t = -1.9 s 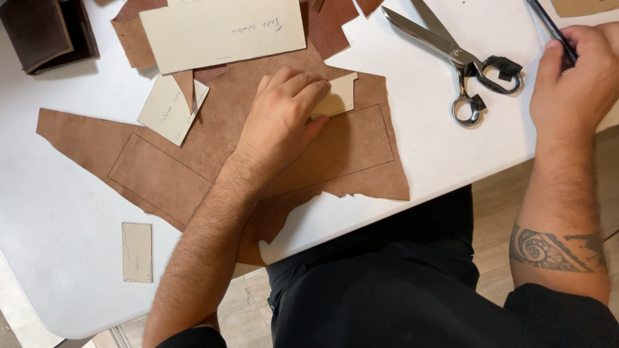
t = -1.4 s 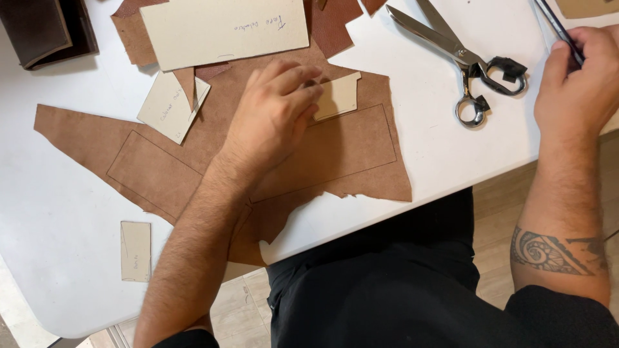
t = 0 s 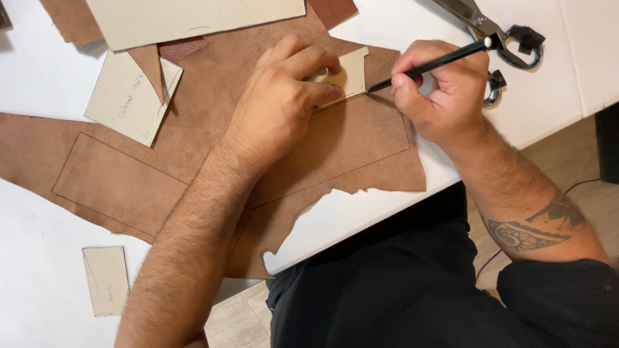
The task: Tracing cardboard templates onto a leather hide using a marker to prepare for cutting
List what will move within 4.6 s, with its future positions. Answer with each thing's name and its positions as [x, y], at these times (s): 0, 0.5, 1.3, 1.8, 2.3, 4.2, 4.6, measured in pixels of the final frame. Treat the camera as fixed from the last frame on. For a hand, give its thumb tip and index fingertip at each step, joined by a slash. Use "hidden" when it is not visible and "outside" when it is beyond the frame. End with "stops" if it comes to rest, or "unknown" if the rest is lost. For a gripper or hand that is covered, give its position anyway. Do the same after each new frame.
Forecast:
black marker pen: [430, 66] [389, 95] [378, 103] [462, 45] [426, 64] hidden hidden
left hand: [340, 90]/[342, 93] [341, 86]/[345, 90] [343, 87]/[342, 92] [335, 81]/[338, 88] [343, 96]/[354, 89] stops
right hand: [396, 70]/[399, 83] [356, 97]/[359, 97] [350, 107]/[350, 102] [420, 53]/[416, 62] [392, 68]/[396, 82] unknown

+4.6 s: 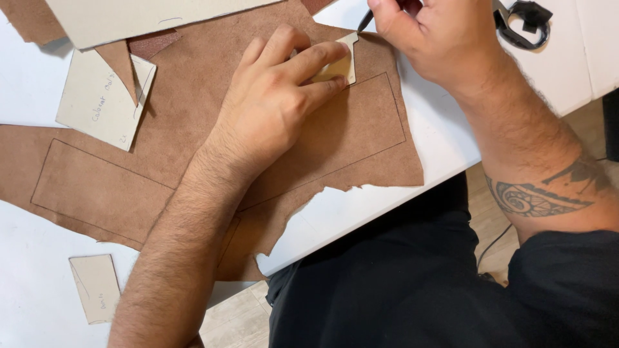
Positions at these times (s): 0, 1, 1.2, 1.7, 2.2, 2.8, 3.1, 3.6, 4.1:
black marker pen: hidden [383, 3] [389, 3] [332, 27] [320, 30] [325, 40] [325, 39] [321, 40] [322, 44]
tabbed trapezoid cardboard template: [330, 67] [328, 66] [319, 68] [318, 73] [310, 76] stops
left hand: [337, 90]/[344, 81] [338, 91]/[330, 90] [345, 121]/[349, 74] [383, 150]/[342, 84] [385, 149]/[347, 107] [387, 150]/[350, 107] stops

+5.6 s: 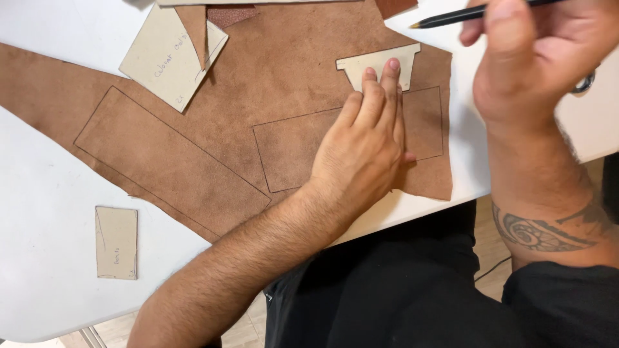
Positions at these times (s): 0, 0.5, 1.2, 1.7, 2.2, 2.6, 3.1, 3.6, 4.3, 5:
black marker pen: [482, 12] [489, 56] [406, 78] [405, 83] [415, 90] [421, 87] [581, 3] [573, 15] [566, 11] [563, 11]
tabbed trapezoid cardboard template: [379, 71] [384, 68] [365, 76] [367, 77] [375, 71] [376, 71] [396, 69] [402, 70] [314, 80] [307, 88]
left hand: [414, 155]/[396, 83] [391, 65]/[378, 73] [351, 69]/[379, 79] [348, 70]/[375, 81] [352, 76]/[378, 75] [355, 74]/[379, 77] [368, 69]/[373, 66] [379, 88]/[401, 54] [290, 104]/[300, 73] [291, 113]/[285, 101]
right hand: outside/[492, 10] [454, 60]/[448, 78] [372, 73]/[376, 74] [374, 78]/[378, 83] [382, 83]/[384, 93] [388, 81]/[391, 92] outside/[558, 6] [544, 2]/[531, 9] outside/[522, 9] outside/[518, 9]

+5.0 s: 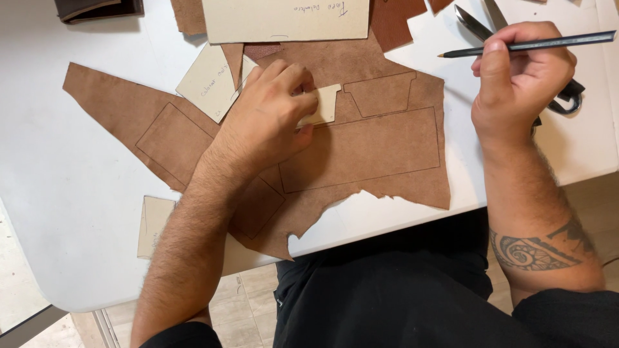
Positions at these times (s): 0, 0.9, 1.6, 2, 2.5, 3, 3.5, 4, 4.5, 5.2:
black marker pen: [527, 45] [483, 59] [389, 63] [384, 63] [391, 55] [363, 63] [299, 74] [300, 73] [293, 81] [296, 89]
tabbed trapezoid cardboard template: [317, 106] [309, 107] [305, 108] [306, 105] [306, 104] [305, 108] [291, 106] stops
left hand: [304, 126]/[299, 116] [303, 145]/[297, 144] [342, 164]/[324, 114] [343, 164]/[323, 113] [341, 164]/[324, 114] [354, 178]/[325, 117] [356, 187]/[326, 122] [356, 184]/[325, 122] [356, 184]/[328, 128] [356, 185]/[329, 131]
right hand: [493, 36]/[492, 44] [451, 52]/[448, 58] [363, 61]/[353, 62] [359, 61]/[350, 59] [364, 57]/[359, 65] [336, 67]/[333, 73] [273, 81]/[274, 83] [275, 81]/[277, 83] [265, 86]/[273, 92] [268, 91]/[276, 97]

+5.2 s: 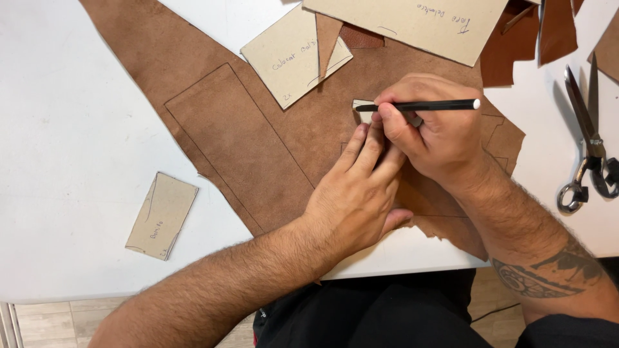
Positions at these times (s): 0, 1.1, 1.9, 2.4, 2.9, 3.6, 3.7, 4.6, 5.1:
black marker pen: [418, 106] [525, 108] [511, 109] [499, 120] [496, 121] [474, 142] [473, 142] [436, 163] [428, 164]
tabbed trapezoid cardboard template: [368, 114] [413, 122] [404, 121] [404, 121] [403, 122] [408, 125] [407, 124] [414, 133] [411, 126]
left hand: [413, 219]/[400, 153] [405, 160]/[403, 134] [400, 174]/[404, 138] [400, 171]/[403, 139] [399, 171]/[402, 140] [397, 142]/[405, 136] [396, 142]/[404, 136] [405, 134]/[421, 110] [373, 139]/[427, 88]
right hand: [382, 98]/[381, 105] [495, 99]/[479, 104] [483, 98]/[467, 109] [474, 106]/[463, 119] [468, 109]/[457, 121] [445, 134]/[442, 145] [445, 133]/[440, 144] [408, 160]/[402, 153] [400, 158]/[398, 151]

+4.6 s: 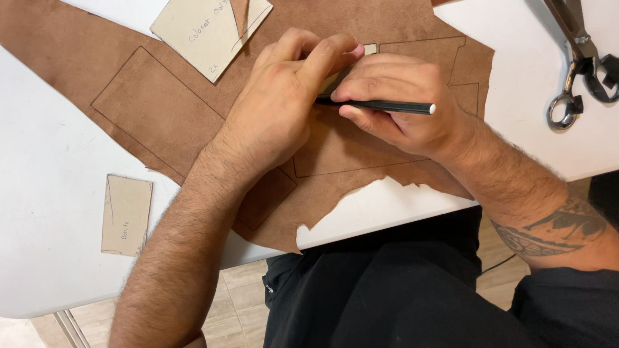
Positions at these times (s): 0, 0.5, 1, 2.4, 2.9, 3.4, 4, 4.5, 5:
black marker pen: [375, 104] [366, 108] [393, 85] hidden hidden hidden [340, 157] [379, 127] [376, 128]
tabbed trapezoid cardboard template: [339, 75] [336, 69] [332, 72] outside stops
small rectangular cardboard template: [127, 216] [127, 216] [127, 216] [127, 216] [138, 228] [223, 165] [301, 106] [300, 113] [291, 123]
medium squarish cardboard template: [211, 26] [211, 26] [211, 26] [211, 26] [211, 26] [211, 26] outside outside outside
left hand: [338, 80]/[354, 49] [313, 94]/[347, 20] [302, 88]/[344, 19] outside [148, 248]/[97, 207] [219, 181]/[196, 168] [185, 37]/outside [315, 167]/[326, 66] [299, 156]/[307, 65]
right hand: [341, 109]/[339, 102] [333, 108]/[333, 101] [361, 80]/[357, 80] unknown

